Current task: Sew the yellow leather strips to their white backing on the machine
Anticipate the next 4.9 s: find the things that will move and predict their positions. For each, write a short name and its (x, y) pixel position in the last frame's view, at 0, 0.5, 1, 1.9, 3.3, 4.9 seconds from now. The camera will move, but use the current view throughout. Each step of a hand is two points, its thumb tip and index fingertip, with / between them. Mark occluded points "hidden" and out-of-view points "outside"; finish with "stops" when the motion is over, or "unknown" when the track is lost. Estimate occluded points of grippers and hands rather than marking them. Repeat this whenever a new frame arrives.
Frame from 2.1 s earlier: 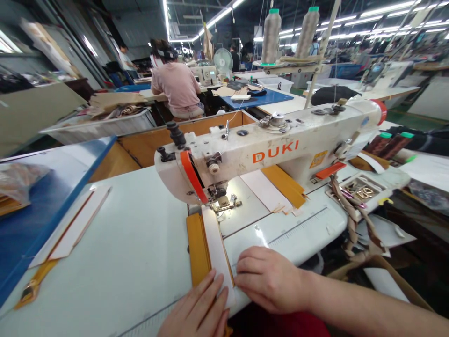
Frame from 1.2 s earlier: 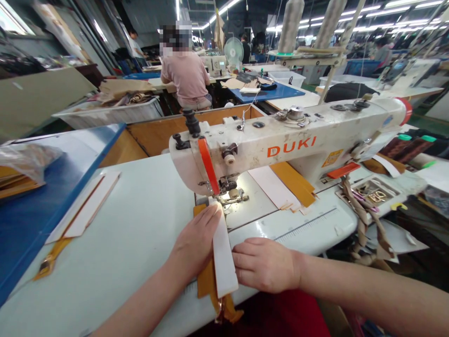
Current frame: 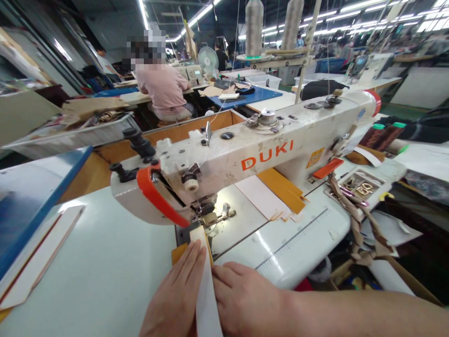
yellow leather zipper panel: (180, 254) (179, 254) (179, 255) outside (200, 323) (191, 289)
white-backed leather strip: (206, 290) (208, 293) (210, 293) (214, 306) (216, 292) (213, 279)
left hand: (192, 281)/(206, 249) (193, 282)/(206, 250) (194, 282)/(206, 252) (194, 274)/(208, 251) (201, 262)/(208, 238) unknown
right hand: (207, 325)/(212, 308) (209, 323)/(212, 308) (210, 326)/(212, 308) (213, 272)/(211, 270) (209, 265)/(212, 262) (246, 332)/(239, 323)

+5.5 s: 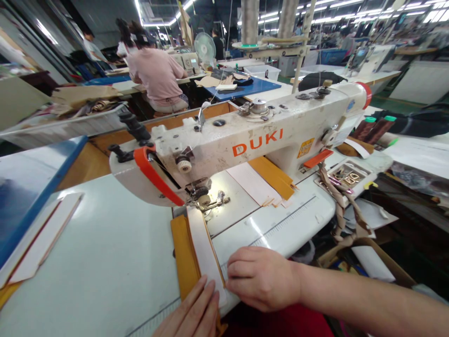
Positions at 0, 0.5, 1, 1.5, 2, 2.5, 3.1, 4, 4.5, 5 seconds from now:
yellow leather zipper panel: (187, 262) (186, 261) (186, 261) (193, 299) (195, 298) (193, 301) (193, 298) (187, 260) stops
white-backed leather strip: (206, 255) (205, 255) (204, 253) (210, 265) (210, 265) (209, 267) (209, 267) (207, 255) stops
right hand: (235, 297)/(231, 292) (235, 298)/(230, 292) (230, 304)/(224, 297) (226, 309)/(226, 301) (224, 309)/(229, 303) (226, 310)/(227, 302) (226, 309)/(227, 301) (242, 293)/(228, 287) (234, 296)/(226, 293) (232, 300)/(231, 298)

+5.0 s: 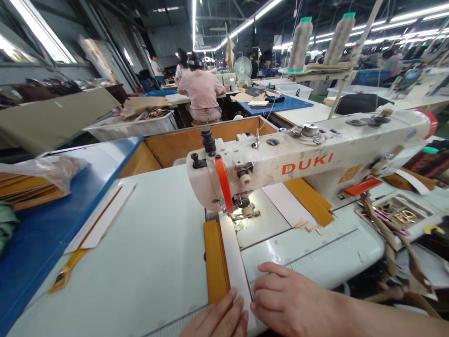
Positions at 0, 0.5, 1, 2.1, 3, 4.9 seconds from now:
yellow leather zipper panel: (217, 266) (215, 252) (212, 226) (178, 263) (209, 326) (214, 285)
white-backed leather strip: (236, 265) (233, 254) (228, 229) (198, 252) (183, 330) (192, 300)
right hand: (262, 322)/(259, 319) (254, 293)/(255, 294) (239, 243)/(243, 245) (242, 255)/(239, 256) (198, 319)/(194, 284) (282, 198)/(289, 209)

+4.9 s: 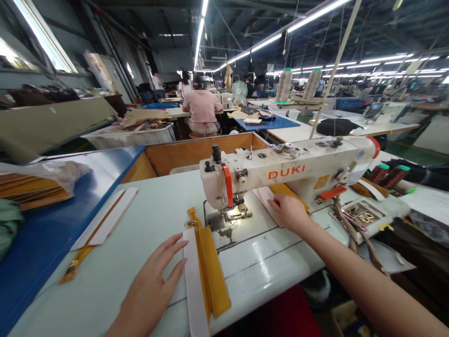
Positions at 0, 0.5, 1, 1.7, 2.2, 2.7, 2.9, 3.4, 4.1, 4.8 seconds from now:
yellow leather zipper panel: (213, 271) (206, 238) (218, 291) (218, 297) (214, 296) (232, 311) (230, 313) (234, 318) (211, 221) (211, 222)
white-backed leather strip: (194, 284) (189, 250) (188, 237) (188, 237) (188, 239) (201, 237) (199, 238) (205, 240) stops
white-backed leather strip: (270, 203) (224, 298) (202, 296) (200, 291) (199, 295) (219, 286) (218, 286) (223, 286) (224, 278) (224, 275)
left hand: (181, 259)/(186, 243) (209, 278)/(220, 255) (193, 265)/(205, 245) (193, 270)/(204, 245) (191, 268)/(206, 244) (210, 258)/(220, 244) (209, 261)/(220, 242) (214, 266)/(224, 245) (215, 259)/(225, 240) (214, 258)/(224, 240)
right hand: (270, 201)/(276, 210) outside (225, 323)/(204, 265) (224, 322)/(203, 273) (210, 273)/(204, 261) (223, 281)/(219, 265) (221, 285)/(217, 264) (225, 295)/(221, 267) (229, 298)/(223, 276) (229, 296)/(224, 278)

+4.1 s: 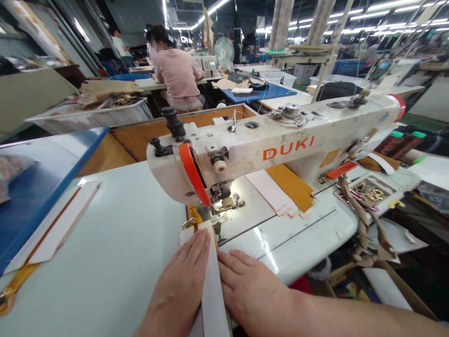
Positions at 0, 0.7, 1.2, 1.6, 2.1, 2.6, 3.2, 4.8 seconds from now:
yellow leather zipper panel: (194, 215) (196, 216) (203, 310) (203, 314) (210, 284) (210, 275) (207, 249) (209, 258)
white-backed leather strip: (186, 237) (186, 236) (192, 328) (192, 330) (201, 297) (201, 287) (197, 251) (199, 262)
white-backed leather strip: (213, 286) (212, 282) (215, 292) (215, 293) (220, 271) (220, 266) (219, 251) (221, 256)
left hand: (200, 264)/(212, 238) (199, 263)/(210, 238) (194, 255)/(211, 237) (202, 262)/(214, 241) (205, 238)/(217, 221) (208, 228)/(216, 221) (221, 299)/(230, 274) unknown
right hand: (219, 311)/(211, 283) (218, 310)/(212, 284) (219, 265)/(217, 261) (213, 270)/(219, 270) (215, 243)/(221, 246) (214, 238)/(221, 240) (239, 277)/(230, 269) (247, 310)/(242, 307)

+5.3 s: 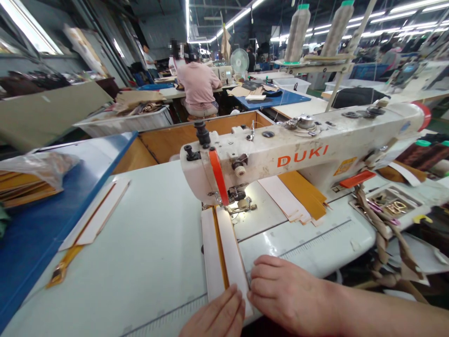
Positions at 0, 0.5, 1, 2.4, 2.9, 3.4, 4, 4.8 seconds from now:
yellow leather zipper panel: (221, 253) (219, 243) (215, 218) hidden hidden (189, 262) (193, 296) (182, 318)
white-backed leather strip: (212, 255) (210, 246) (207, 220) hidden hidden hidden hidden hidden
white-backed leather strip: (232, 253) (230, 243) (225, 221) hidden hidden hidden hidden hidden
right hand: (257, 307)/(258, 310) (250, 287)/(254, 292) (235, 239)/(242, 242) unknown

